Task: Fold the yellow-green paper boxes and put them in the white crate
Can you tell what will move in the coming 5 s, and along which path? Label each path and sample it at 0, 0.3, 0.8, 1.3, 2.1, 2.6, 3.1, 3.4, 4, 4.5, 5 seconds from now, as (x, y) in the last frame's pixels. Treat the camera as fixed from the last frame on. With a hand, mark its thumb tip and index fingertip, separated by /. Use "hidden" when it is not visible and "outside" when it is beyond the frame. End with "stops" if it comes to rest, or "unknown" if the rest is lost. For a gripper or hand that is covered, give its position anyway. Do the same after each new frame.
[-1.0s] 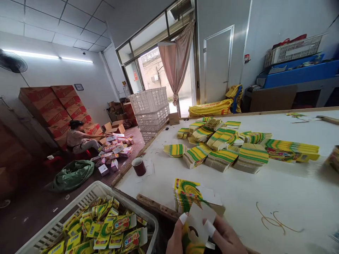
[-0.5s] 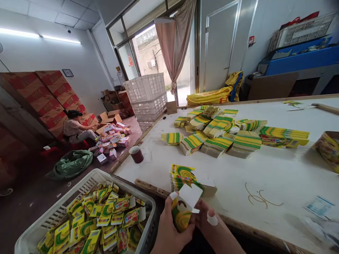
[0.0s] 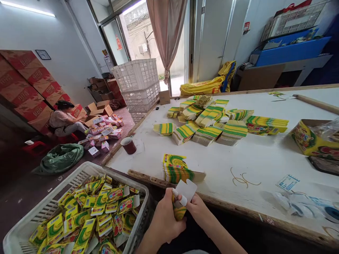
yellow-green paper box: (180, 203) (174, 199) (177, 196) (177, 196) (177, 195) (131, 178) hidden hidden hidden hidden hidden
yellow-green paper box: hidden hidden hidden hidden hidden (177, 160) (161, 183) (153, 199) (172, 216) (171, 190) (177, 199)
left hand: (181, 218)/(178, 200) (182, 212)/(178, 191) (176, 211)/(175, 191) (176, 211)/(175, 188) (179, 210)/(174, 186) (139, 184)/(124, 172) (158, 188)/(161, 177) (140, 189)/(156, 190) (178, 222)/(172, 186) (183, 203)/(167, 180) (184, 207)/(173, 182)
right hand: (177, 194)/(171, 192) (179, 205)/(168, 188) (187, 200)/(179, 197) (191, 201)/(178, 197) (187, 205)/(178, 196) (189, 169)/(188, 158) (176, 193)/(175, 180) (161, 223)/(162, 203) (186, 205)/(179, 214) (184, 196)/(186, 185) (181, 190)/(176, 191)

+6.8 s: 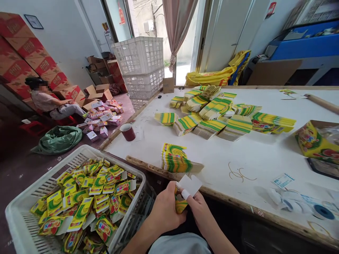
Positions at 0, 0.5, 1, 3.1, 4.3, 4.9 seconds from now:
yellow-green paper box: (182, 198) (176, 198) (176, 191) hidden hidden hidden
yellow-green paper box: hidden hidden hidden (157, 178) (170, 178) (172, 180)
left hand: (182, 211)/(180, 191) (184, 216)/(185, 193) (176, 202)/(176, 181) unknown
right hand: (180, 188)/(176, 183) (175, 206)/(173, 182) (178, 199)/(178, 173) (160, 199)/(162, 177) (179, 189)/(174, 183) (185, 187)/(179, 180)

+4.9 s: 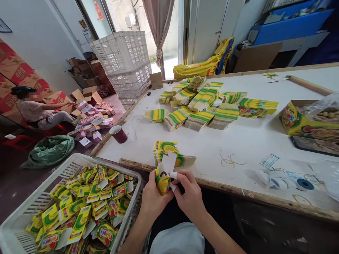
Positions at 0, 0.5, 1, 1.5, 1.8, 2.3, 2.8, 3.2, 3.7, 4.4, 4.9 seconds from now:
yellow-green paper box: (165, 178) (170, 184) (172, 184) (168, 185) (166, 182) stops
left hand: (172, 188)/(161, 172) (178, 193)/(163, 171) (174, 194)/(168, 175) (168, 192)/(164, 173) (164, 192)/(163, 175) (164, 193)/(162, 175) (164, 190)/(161, 173) (165, 192)/(162, 173) (168, 190)/(162, 171) (160, 177)/(154, 171) (164, 178)/(159, 173)

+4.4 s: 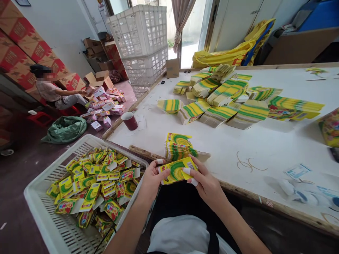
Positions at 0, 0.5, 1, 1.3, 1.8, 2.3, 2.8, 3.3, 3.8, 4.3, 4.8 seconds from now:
yellow-green paper box: (177, 171) (176, 172) (178, 170) (168, 168) (118, 178) stops
yellow-green paper box: hidden hidden hidden (179, 139) (182, 139) (155, 175) (180, 171) (177, 172) (173, 183) (178, 177) (179, 185)
left hand: (172, 169)/(164, 162) (176, 170)/(169, 165) (174, 170)/(169, 164) (159, 164)/(155, 160) (149, 162)/(145, 155) (140, 169)/(157, 167) (181, 174)/(180, 167) (175, 171)/(181, 169) (165, 179)/(172, 165) (191, 193)/(180, 169) (194, 197)/(176, 166)
right hand: (189, 176)/(181, 172) (190, 177)/(184, 164) (186, 173)/(189, 152) (179, 173)/(181, 151) (192, 151)/(191, 138) (165, 193)/(167, 172) (183, 180)/(176, 172) (185, 178)/(177, 172) (194, 183)/(182, 182) (190, 185)/(189, 178) (185, 183)/(180, 183)

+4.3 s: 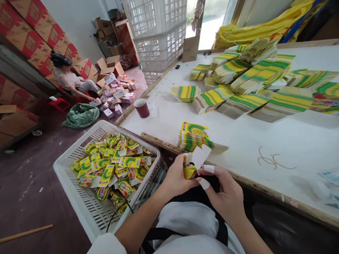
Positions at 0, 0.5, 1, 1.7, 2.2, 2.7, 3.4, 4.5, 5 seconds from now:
yellow-green paper box: (192, 165) (194, 173) (198, 171) (196, 170) (198, 172) (193, 167) (195, 166) hidden (144, 157)
yellow-green paper box: hidden hidden hidden hidden hidden hidden (196, 127) (197, 129) (170, 159)
left hand: (204, 182)/(194, 158) (209, 186)/(190, 154) (206, 182)/(196, 164) (202, 181)/(191, 160) (198, 179)/(195, 164) (197, 180)/(196, 161) (190, 175)/(190, 160) (157, 154)/(148, 139) (160, 152)/(172, 147)
right hand: (205, 174)/(205, 167) (201, 172)/(193, 171) (207, 168)/(210, 163) (215, 164)/(205, 164) (203, 167)/(197, 160) (191, 173)/(189, 154) (202, 177)/(195, 170) (207, 139)/(207, 130) (181, 173)/(183, 156)

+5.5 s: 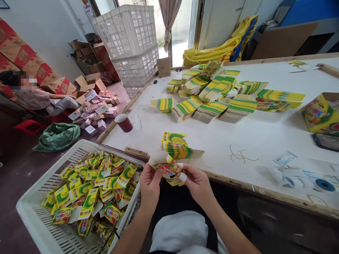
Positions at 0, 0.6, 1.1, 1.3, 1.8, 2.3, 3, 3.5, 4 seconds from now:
yellow-green paper box: (169, 169) (175, 168) (177, 173) (180, 178) (180, 171) (183, 174) (182, 177) (182, 181) (175, 175)
left hand: (160, 169)/(161, 161) (181, 183)/(172, 162) (181, 183)/(170, 160) (186, 186)/(174, 161) (180, 179)/(174, 160) (175, 177)/(182, 165) (180, 182)/(178, 163) (183, 193)/(180, 171) (174, 184)/(174, 170)
right hand: (174, 175)/(172, 170) (187, 176)/(177, 169) (190, 165)/(189, 165) (186, 166)/(178, 168) (194, 171)/(190, 174) (191, 174)/(192, 175) (185, 175)/(182, 169) (181, 184)/(177, 164) (184, 180)/(176, 167)

